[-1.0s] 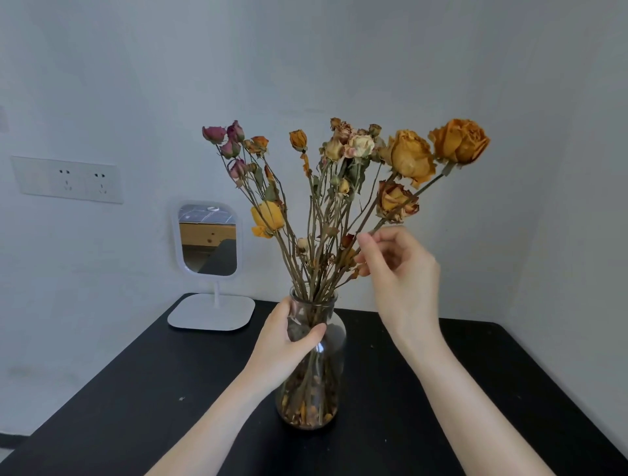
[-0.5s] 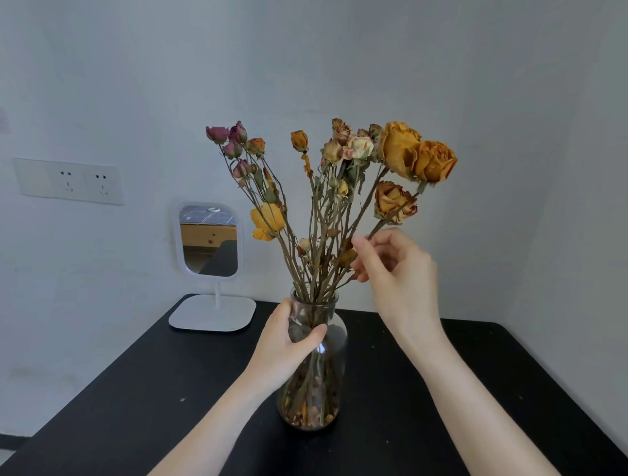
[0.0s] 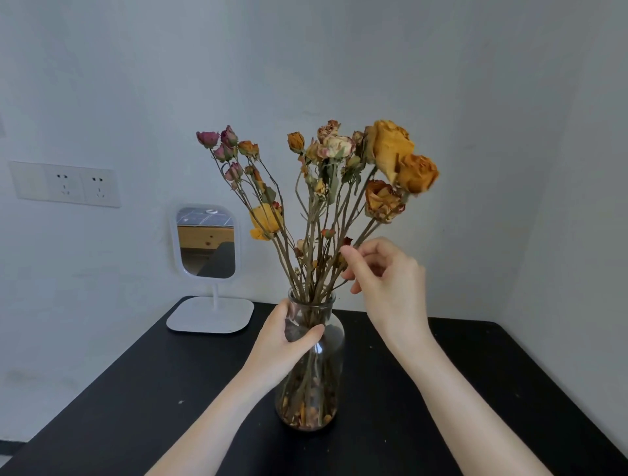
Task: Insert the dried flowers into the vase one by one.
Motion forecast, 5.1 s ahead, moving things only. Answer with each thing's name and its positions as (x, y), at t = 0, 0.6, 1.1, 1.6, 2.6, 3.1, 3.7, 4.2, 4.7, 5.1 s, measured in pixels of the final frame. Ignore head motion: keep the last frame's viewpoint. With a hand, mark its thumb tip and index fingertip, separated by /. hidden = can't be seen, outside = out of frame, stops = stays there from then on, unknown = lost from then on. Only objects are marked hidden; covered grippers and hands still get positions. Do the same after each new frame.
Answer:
clear glass vase: (309, 366) (309, 366) (309, 366) (309, 366) (309, 366) (309, 366) (309, 366) (313, 368) (330, 379) (337, 374)
bunch of dried flowers: (313, 213) (317, 211) (311, 196) (309, 197) (319, 198) (321, 202) (322, 203) (325, 203) (350, 208) (361, 205)
dried orange rose: (398, 204) (408, 204) (423, 190) (418, 177) (397, 159) hidden hidden hidden hidden hidden
left hand: (327, 324)/(315, 302) (308, 288)/(317, 288) (306, 284)/(284, 254) (306, 292)/(296, 265) (307, 277)/(315, 265) (315, 302)/(313, 278) (313, 311)/(310, 280) (329, 335)/(323, 302) (364, 354)/(333, 308) (337, 392)/(309, 312)
right hand: (343, 247)/(346, 254) (310, 291)/(314, 294) (317, 282)/(323, 264) (316, 286)/(318, 265) (328, 263)/(322, 247) (313, 299)/(314, 282) (321, 295)/(325, 274) (304, 309)/(312, 284) (316, 325)/(340, 280) (332, 328)/(345, 288)

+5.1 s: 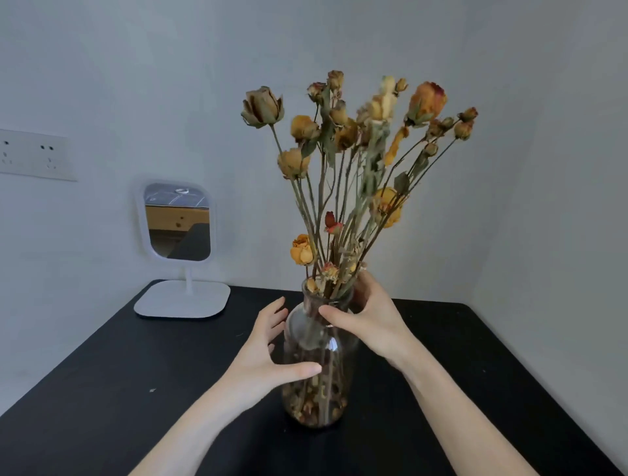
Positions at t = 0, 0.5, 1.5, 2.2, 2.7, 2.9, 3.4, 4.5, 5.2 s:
clear glass vase: (320, 357) (331, 357) (334, 360) (342, 366) (342, 366) (342, 366) (342, 366) (331, 287) (326, 277)
bunch of dried flowers: (349, 184) (356, 185) (352, 193) (353, 192) (346, 166) (344, 187) (353, 190) (349, 159) (331, 170)
left hand: (321, 375)/(291, 296) (329, 381)/(300, 307) (338, 384)/(307, 305) (327, 298)/(321, 272) (339, 258)/(342, 238) (336, 287)/(339, 263) (318, 320)/(317, 280) (343, 310)/(313, 262) (336, 297)/(305, 261)
right hand: (316, 311)/(329, 270) (315, 317)/(337, 272) (327, 322)/(340, 276) (357, 310)/(353, 271) (362, 273)/(362, 252) (348, 301)/(344, 278) (373, 322)/(373, 293) (327, 256)/(335, 245) (322, 252)/(325, 240)

